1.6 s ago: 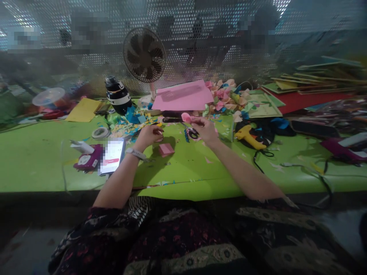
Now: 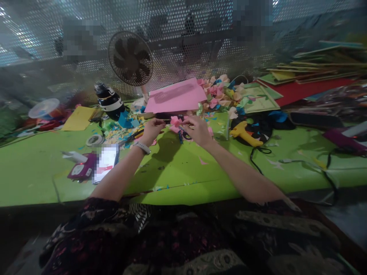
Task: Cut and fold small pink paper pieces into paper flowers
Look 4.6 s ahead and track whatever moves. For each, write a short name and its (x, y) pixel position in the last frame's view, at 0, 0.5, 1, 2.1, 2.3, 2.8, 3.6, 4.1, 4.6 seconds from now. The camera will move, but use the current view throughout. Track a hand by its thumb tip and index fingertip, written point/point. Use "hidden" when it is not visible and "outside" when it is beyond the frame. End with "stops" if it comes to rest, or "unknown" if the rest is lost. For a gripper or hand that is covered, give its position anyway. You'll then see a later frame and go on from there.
pink paper flower: (175, 121) (171, 127) (169, 130) (168, 132) (168, 132) (166, 131) (167, 132) (166, 135) (165, 131)
yellow hot glue gun: (243, 133) (243, 133) (243, 133) (243, 133) (243, 133) (243, 133) (256, 122) (212, 125) (186, 137)
left hand: (165, 125)/(163, 124) (168, 135)/(167, 133) (161, 132)/(160, 130) (164, 134)/(162, 131) (164, 135)/(163, 132) (162, 135)/(162, 132) (163, 136)/(164, 134) (163, 136)/(167, 136) (160, 135)/(160, 136)
right hand: (182, 125)/(180, 126) (178, 130)/(175, 130) (177, 131)/(174, 132) (174, 137)/(170, 135) (173, 138)/(170, 137) (227, 122)/(227, 118) (251, 128)/(256, 124) (196, 135)/(203, 136) (174, 148)/(181, 147)

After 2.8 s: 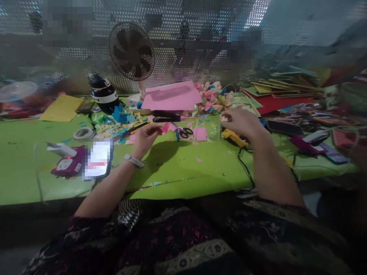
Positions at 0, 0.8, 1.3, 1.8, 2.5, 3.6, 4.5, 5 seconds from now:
yellow hot glue gun: (232, 137) (243, 126) (212, 124) (186, 134) (187, 134) (187, 134) (200, 134) (234, 132)
right hand: (221, 123)/(220, 120) (239, 131)/(243, 128) (198, 133)/(202, 135) (176, 144)/(181, 143) (177, 142)/(182, 143) (176, 142)/(181, 144) (196, 139)/(200, 137) (232, 138)/(239, 132)

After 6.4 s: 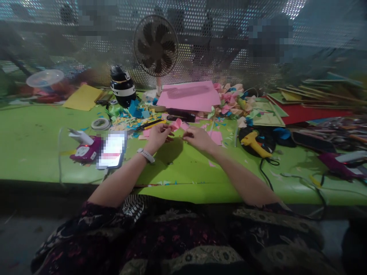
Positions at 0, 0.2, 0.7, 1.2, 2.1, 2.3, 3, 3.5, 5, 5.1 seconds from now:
pink paper flower: (176, 125) (179, 126) (180, 137) (181, 137) (183, 137) (182, 137) (181, 137) (180, 136) (181, 128) (181, 128)
left hand: (171, 129)/(172, 129) (173, 129)/(172, 131) (177, 135)/(175, 133) (179, 137)/(180, 139) (180, 135)/(182, 137) (180, 136)/(182, 137) (179, 137)/(172, 144) (177, 137)/(178, 138) (180, 131)/(178, 131) (180, 131)/(178, 131)

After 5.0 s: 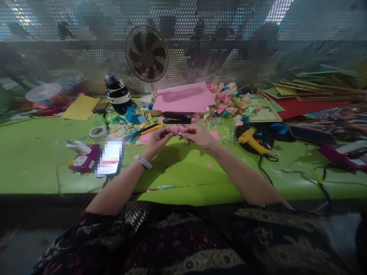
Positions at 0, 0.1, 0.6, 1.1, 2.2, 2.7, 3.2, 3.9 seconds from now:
left hand: (175, 134)/(174, 134) (175, 134)/(174, 134) (175, 134)/(173, 134) (175, 133)/(173, 134) (174, 132)/(172, 134) (172, 130)/(170, 131) (168, 129)/(167, 131) (177, 140)/(178, 134)
right hand: (177, 134)/(179, 136) (177, 134)/(179, 136) (177, 134)/(179, 135) (176, 134)/(180, 135) (182, 130)/(184, 127) (186, 127)/(185, 126) (182, 134)/(179, 132) (183, 133)/(177, 129)

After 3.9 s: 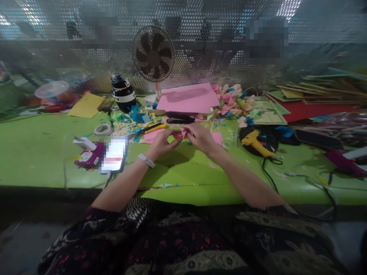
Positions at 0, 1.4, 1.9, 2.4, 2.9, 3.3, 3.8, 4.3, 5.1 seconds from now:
pink paper flower: (183, 134) (182, 138) (183, 138) (183, 138) (184, 132) (182, 131) (180, 131) (181, 131) (226, 101)
left hand: (181, 140)/(181, 133) (182, 142)/(181, 140) (182, 142)/(181, 140) (181, 142)/(181, 137) (181, 136)/(179, 138) (179, 131)/(177, 136) (177, 129)/(175, 136) (177, 130)/(174, 136) (180, 134)/(176, 139)
right hand: (187, 133)/(180, 129) (185, 136)/(177, 133) (185, 136)/(176, 133) (185, 136)/(177, 132) (188, 133)/(181, 126) (185, 132)/(184, 123) (185, 132)/(184, 125) (185, 131)/(185, 131) (225, 106)/(226, 107)

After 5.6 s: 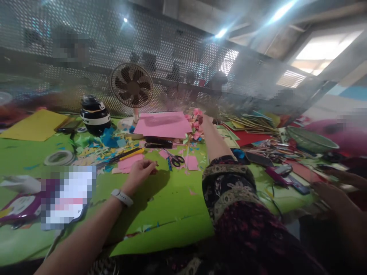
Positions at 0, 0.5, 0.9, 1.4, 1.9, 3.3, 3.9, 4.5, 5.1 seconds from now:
pink paper strip: (130, 161) (130, 161) (130, 161) (130, 161) (130, 161) (125, 164) (124, 157) (153, 168) (167, 171)
left hand: (159, 163)/(156, 168) (160, 163)/(157, 168) (160, 163)/(156, 167) (157, 166)/(156, 170) (173, 189)/(166, 193) (168, 186)/(166, 189) (169, 185)/(167, 187) (148, 151)/(159, 156) (165, 168)/(166, 159)

